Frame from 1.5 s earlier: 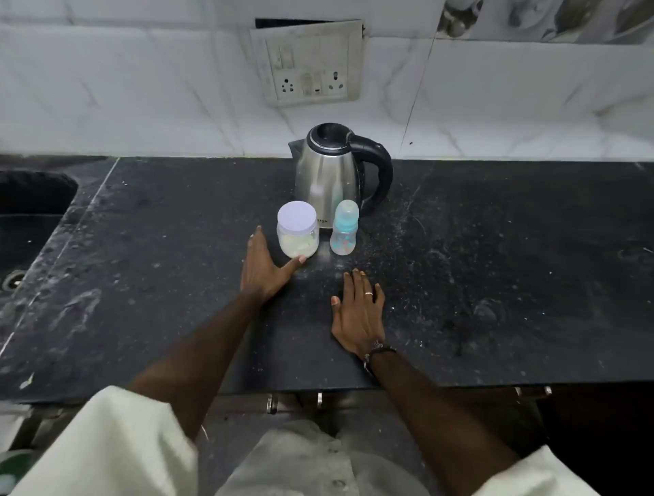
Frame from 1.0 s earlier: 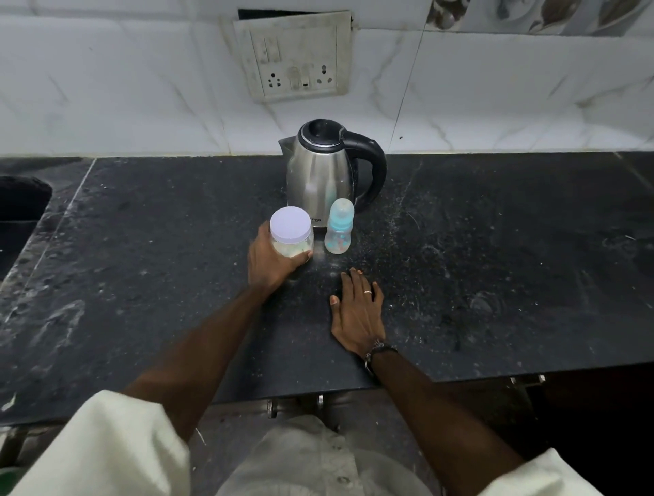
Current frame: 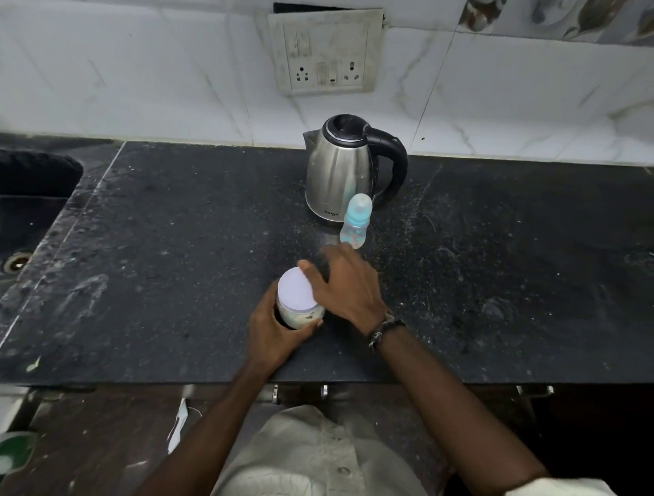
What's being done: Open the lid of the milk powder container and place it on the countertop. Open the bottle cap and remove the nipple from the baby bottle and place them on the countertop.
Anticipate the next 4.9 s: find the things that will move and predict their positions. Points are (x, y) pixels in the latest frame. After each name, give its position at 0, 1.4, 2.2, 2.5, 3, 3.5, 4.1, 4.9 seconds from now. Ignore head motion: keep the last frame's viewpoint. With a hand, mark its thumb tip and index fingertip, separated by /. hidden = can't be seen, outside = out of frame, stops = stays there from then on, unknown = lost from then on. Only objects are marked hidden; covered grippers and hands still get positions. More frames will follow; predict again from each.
lavender jar lid: (297, 288) (281, 300) (277, 297) (276, 295) (327, 281) (335, 330) (341, 349) (341, 349)
clear baby bottle: (354, 234) (354, 234) (354, 234) (354, 234) (354, 234) (354, 234) (354, 234) (367, 278)
clear bottle cap: (360, 205) (360, 205) (360, 205) (360, 205) (360, 205) (360, 205) (360, 205) (376, 251)
bottle nipple with blue ring: (358, 217) (358, 217) (358, 217) (358, 217) (358, 217) (358, 217) (358, 217) (373, 261)
left hand: (322, 324)/(290, 280) (319, 326)/(291, 288) (320, 327)/(294, 296) (320, 327)/(291, 290) (322, 327)/(292, 282) (323, 327)/(292, 282) (326, 327)/(292, 280) (328, 324)/(269, 275)
right hand: (304, 262)/(323, 255) (287, 297)/(287, 282) (259, 287)/(292, 261) (275, 298)/(282, 276) (336, 303)/(342, 276) (344, 357)/(350, 348) (352, 243)/(380, 210) (364, 273)/(377, 246)

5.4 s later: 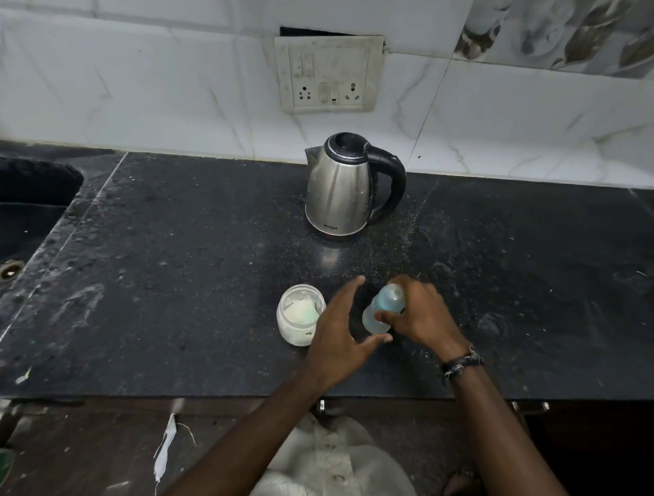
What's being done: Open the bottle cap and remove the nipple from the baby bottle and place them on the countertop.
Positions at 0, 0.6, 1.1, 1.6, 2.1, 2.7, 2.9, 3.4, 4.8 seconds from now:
clear bottle cap: (391, 296) (409, 290) (426, 285) (450, 304) stops
bottle nipple with blue ring: (386, 304) (386, 306) (386, 307) (386, 307) (385, 307) (381, 304) (380, 306) (379, 303) (410, 332)
left hand: (389, 335)/(356, 278) (394, 329)/(380, 305) (389, 331)/(380, 302) (389, 331)/(379, 299) (389, 331)/(379, 301) (388, 332)/(375, 318) (387, 332)/(378, 315) (387, 333)/(378, 315) (388, 336)/(378, 308)
right hand: (375, 317)/(388, 291) (366, 277)/(397, 297) (412, 293)/(425, 275) (439, 314)/(466, 287) (414, 278)/(434, 268) (367, 302)/(394, 300) (370, 313)/(387, 303) (369, 311)/(390, 298) (405, 350)/(407, 308)

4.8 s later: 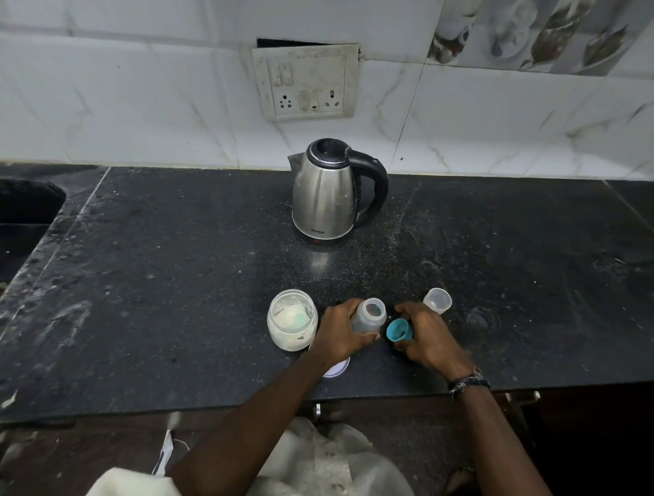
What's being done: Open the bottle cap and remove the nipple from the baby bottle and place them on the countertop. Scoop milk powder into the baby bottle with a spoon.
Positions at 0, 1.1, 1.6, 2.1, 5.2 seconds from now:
left hand: (379, 336)/(368, 309) (391, 310)/(349, 251) (301, 313)/(248, 266) (321, 347)/(282, 290) (316, 340)/(283, 296)
right hand: (396, 348)/(396, 307) (386, 316)/(400, 292) (346, 272)/(350, 257) (302, 311)/(286, 311) (291, 301)/(300, 308)

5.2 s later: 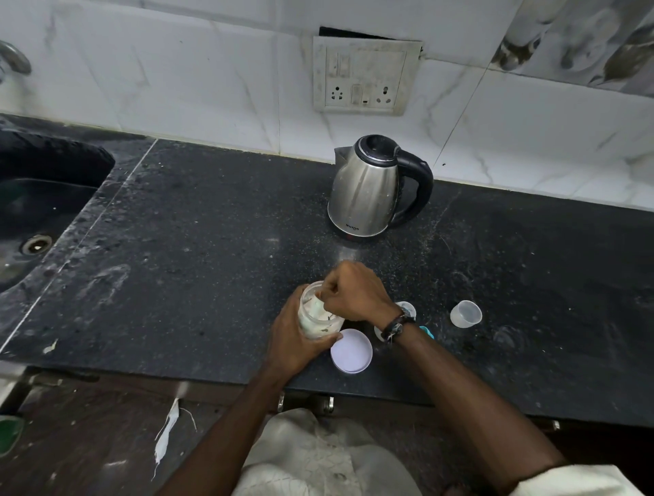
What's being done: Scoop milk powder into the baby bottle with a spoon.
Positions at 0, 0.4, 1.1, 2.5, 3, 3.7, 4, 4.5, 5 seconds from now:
pale green measuring scoop: (318, 307) (324, 302) hidden (333, 299) (334, 296) (361, 277) (425, 283) (427, 304) (416, 306)
left hand: (343, 334)/(315, 287) (345, 335)/(316, 287) (350, 335)/(313, 291) (346, 336)/(319, 288) (345, 336)/(316, 289) (354, 333)/(289, 264) (404, 326)/(357, 261) (412, 336)/(385, 288) (411, 334)/(402, 304)
right hand: (324, 293)/(332, 301) (341, 288)/(345, 302) (328, 296)/(323, 295) (356, 284)/(349, 286) (355, 280)/(348, 280) (391, 269)/(386, 267) (455, 272)/(452, 271) (454, 294)/(450, 291) (429, 296)/(427, 289)

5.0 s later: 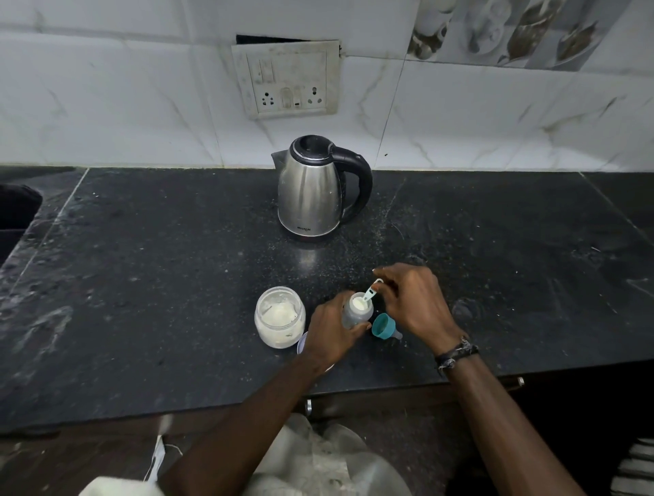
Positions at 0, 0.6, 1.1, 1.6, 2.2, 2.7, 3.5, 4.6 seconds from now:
pale green measuring scoop: (368, 296) (359, 300) (358, 300) (357, 300) (359, 300) (360, 300) hidden (346, 248)
left hand: (370, 323)/(359, 295) (368, 321)/(358, 296) (368, 321)/(357, 295) (369, 321)/(357, 295) (369, 322)/(357, 298) (369, 322)/(358, 296) (370, 321)/(357, 297) (350, 313)/(317, 276)
right hand: (379, 284)/(376, 277) (367, 300)/(366, 303) (363, 301)/(359, 305) (367, 300)/(361, 304) (364, 300)/(359, 304) (368, 298)/(363, 303) (362, 302)/(357, 305) (375, 230)/(371, 227)

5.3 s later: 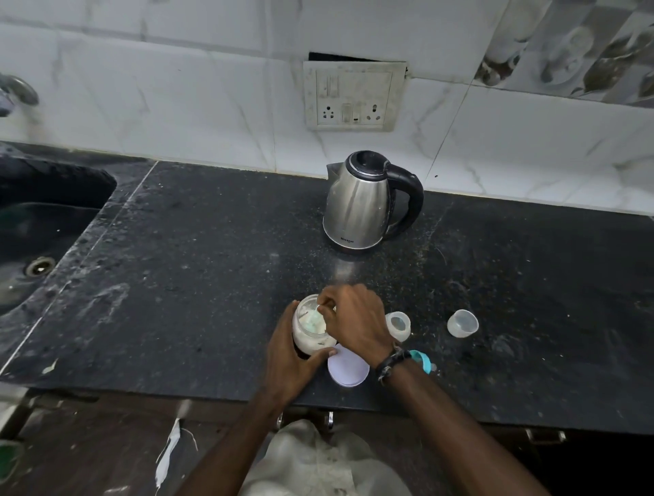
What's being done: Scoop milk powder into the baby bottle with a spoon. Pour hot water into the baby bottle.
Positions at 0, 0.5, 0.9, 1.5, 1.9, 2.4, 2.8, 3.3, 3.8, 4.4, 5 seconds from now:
steel electric kettle: (360, 201) (360, 201) (360, 201) (362, 201) (371, 224) (410, 257) (442, 262) (448, 271) (456, 266) (460, 274) (458, 279)
left hand: (338, 350)/(296, 302) (341, 348)/(294, 297) (381, 329)/(333, 274) (417, 341)/(372, 282) (411, 351)/(373, 300) (406, 344)/(396, 321) stops
right hand: (320, 304)/(318, 299) (330, 276)/(331, 283) (424, 164)/(422, 184) (408, 159)/(403, 193) (428, 190)/(415, 210) (477, 219)/(460, 233) (505, 208)/(494, 213) (490, 211)/(483, 226) (498, 204)/(490, 221) (487, 218)/(496, 235) (479, 227)/(496, 242)

